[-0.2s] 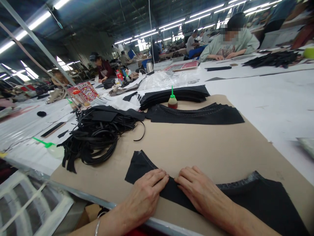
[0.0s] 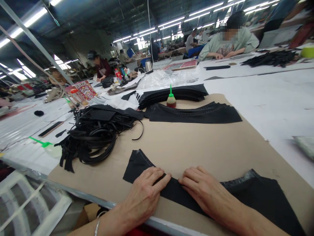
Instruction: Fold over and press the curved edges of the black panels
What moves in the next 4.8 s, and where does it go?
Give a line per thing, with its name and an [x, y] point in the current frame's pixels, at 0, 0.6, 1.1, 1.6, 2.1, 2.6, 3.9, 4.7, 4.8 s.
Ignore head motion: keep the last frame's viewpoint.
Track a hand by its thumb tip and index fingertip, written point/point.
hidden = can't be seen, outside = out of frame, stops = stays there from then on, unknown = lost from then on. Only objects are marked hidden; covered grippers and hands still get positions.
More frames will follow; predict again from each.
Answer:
black curved fabric panel: [184, 197] [186, 199] [188, 203] [189, 207] [189, 206] [189, 206] [191, 209] [194, 211] [194, 213]
left hand: [158, 186]/[172, 177] [160, 181]/[174, 180] [162, 191]/[176, 184] [174, 189]/[184, 185] [173, 188]/[186, 191] [173, 189]/[185, 191] [178, 194]/[193, 197] [183, 200]/[195, 196] [184, 202]/[195, 196]
right hand: [185, 184]/[182, 190] [193, 189]/[187, 194] [190, 191]/[190, 198] [194, 195]/[185, 184] [199, 196]/[189, 190] [195, 189]/[192, 195] [199, 195]/[193, 201] [201, 198]/[196, 206] [202, 199]/[197, 208]

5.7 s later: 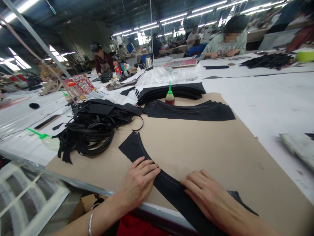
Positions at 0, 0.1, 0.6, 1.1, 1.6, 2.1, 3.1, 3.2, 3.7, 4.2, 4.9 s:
black curved fabric panel: [174, 192] [171, 191] [183, 200] [188, 204] [160, 180] [161, 179] [168, 186] [168, 186] stops
left hand: [154, 176]/[163, 172] [154, 172]/[161, 169] [176, 185]/[190, 191] [182, 187]/[195, 194] [186, 201]/[201, 191] [187, 201]/[203, 194] [206, 210]/[222, 201] [206, 209]/[223, 203] [213, 210]/[232, 204] [211, 209]/[237, 203] [220, 208]/[241, 200]
right hand: [190, 191]/[184, 194] [185, 188]/[181, 188] [197, 192]/[193, 194] [201, 194]/[197, 195] [211, 197]/[206, 202] [223, 201]/[216, 206] [242, 210]/[224, 206] [244, 210]/[227, 206] [253, 213]/[231, 204] [268, 214]/[249, 203] [269, 225]/[255, 219]

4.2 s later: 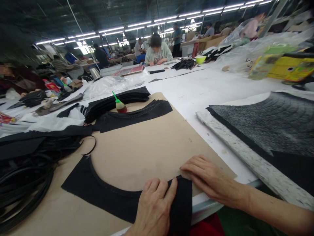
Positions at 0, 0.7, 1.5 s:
left hand: [163, 196]/[177, 179] [168, 191]/[179, 175] [160, 193]/[171, 173]
right hand: [192, 176]/[182, 175] [193, 183]/[186, 185] [195, 183]/[187, 184]

